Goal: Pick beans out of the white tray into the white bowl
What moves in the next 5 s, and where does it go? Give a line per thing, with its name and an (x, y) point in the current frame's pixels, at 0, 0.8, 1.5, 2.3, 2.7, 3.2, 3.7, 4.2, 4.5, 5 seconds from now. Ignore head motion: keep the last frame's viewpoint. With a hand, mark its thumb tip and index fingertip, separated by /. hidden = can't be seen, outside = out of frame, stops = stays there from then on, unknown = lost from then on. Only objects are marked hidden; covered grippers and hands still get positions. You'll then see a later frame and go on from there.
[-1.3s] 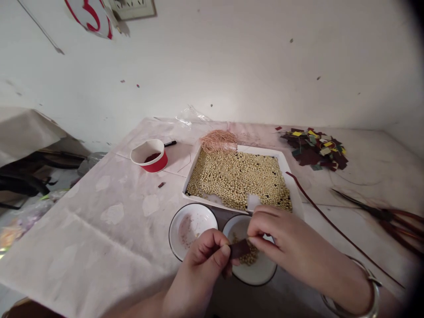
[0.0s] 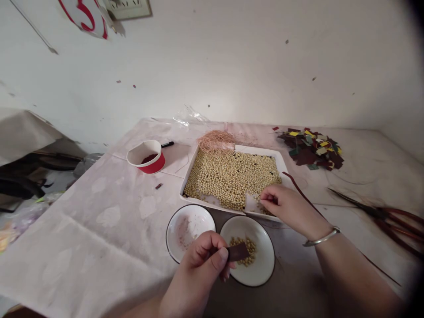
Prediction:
right hand: (263, 199)/(265, 204) (241, 250)/(244, 262) (250, 234)/(249, 242) (268, 200)/(262, 198) (267, 203)/(266, 208) (265, 203)/(262, 205) (267, 204)/(264, 206) (265, 201)/(268, 206) (256, 255)/(257, 270) (240, 253)/(242, 267)

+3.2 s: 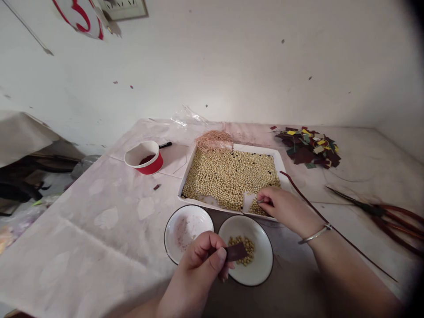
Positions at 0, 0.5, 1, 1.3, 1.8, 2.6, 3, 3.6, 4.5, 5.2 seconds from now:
right hand: (263, 202)/(260, 204) (265, 203)/(262, 206) (263, 200)/(265, 205) (253, 255)/(254, 270) (238, 253)/(239, 267) (237, 260)/(235, 272) (238, 254)/(236, 267) (246, 248)/(242, 257) (264, 204)/(258, 204) (261, 209)/(258, 212)

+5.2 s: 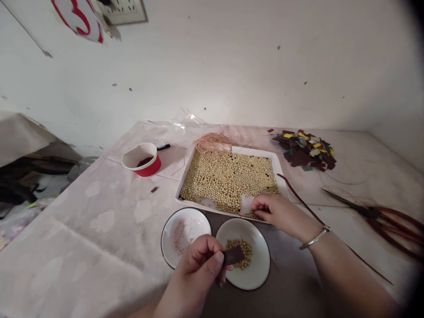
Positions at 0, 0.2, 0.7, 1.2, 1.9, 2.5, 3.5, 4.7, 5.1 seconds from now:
right hand: (259, 211)/(256, 215) (259, 211)/(258, 216) (257, 206)/(253, 206) (258, 210)/(257, 214) (262, 203)/(259, 206) (260, 207)/(261, 212) (237, 248)/(241, 260) (259, 201)/(258, 205) (267, 191)/(263, 189)

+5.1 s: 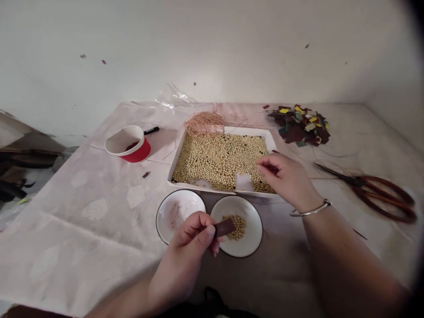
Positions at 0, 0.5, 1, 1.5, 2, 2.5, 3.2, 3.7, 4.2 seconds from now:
left hand: (214, 225)/(214, 234) (213, 225)/(213, 232) (216, 226)/(213, 234) (215, 225)/(213, 232) (217, 226)/(217, 236) (215, 230)/(217, 243) (209, 228)/(210, 238) (207, 227)/(211, 236) (210, 226)/(213, 236)
right hand: (259, 167)/(255, 166) (304, 220)/(297, 215) outside (304, 314)/outside outside (283, 268)/(278, 278) (256, 214)/(247, 208) (264, 181)/(262, 174) (257, 190)/(251, 185)

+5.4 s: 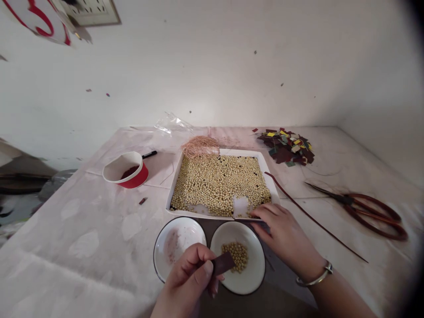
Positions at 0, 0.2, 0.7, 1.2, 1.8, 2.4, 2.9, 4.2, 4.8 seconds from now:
right hand: (255, 222)/(250, 218) (254, 221)/(250, 218) (254, 221)/(250, 219) (254, 221)/(249, 219) (260, 215)/(260, 211) (258, 220)/(256, 216) (259, 219)/(256, 218) (274, 225)/(255, 218) (275, 222)/(258, 218)

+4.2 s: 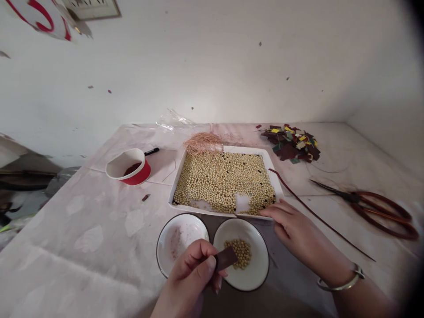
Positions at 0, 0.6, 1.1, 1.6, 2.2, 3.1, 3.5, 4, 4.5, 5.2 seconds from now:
right hand: (278, 222)/(258, 215) (278, 219)/(261, 215) (275, 215)/(261, 214) (272, 215)/(257, 211) (268, 211)/(254, 208) (301, 199)/(291, 193) (302, 208)/(295, 204) (294, 213)/(284, 212) (295, 222)/(289, 214) (285, 219)/(282, 214)

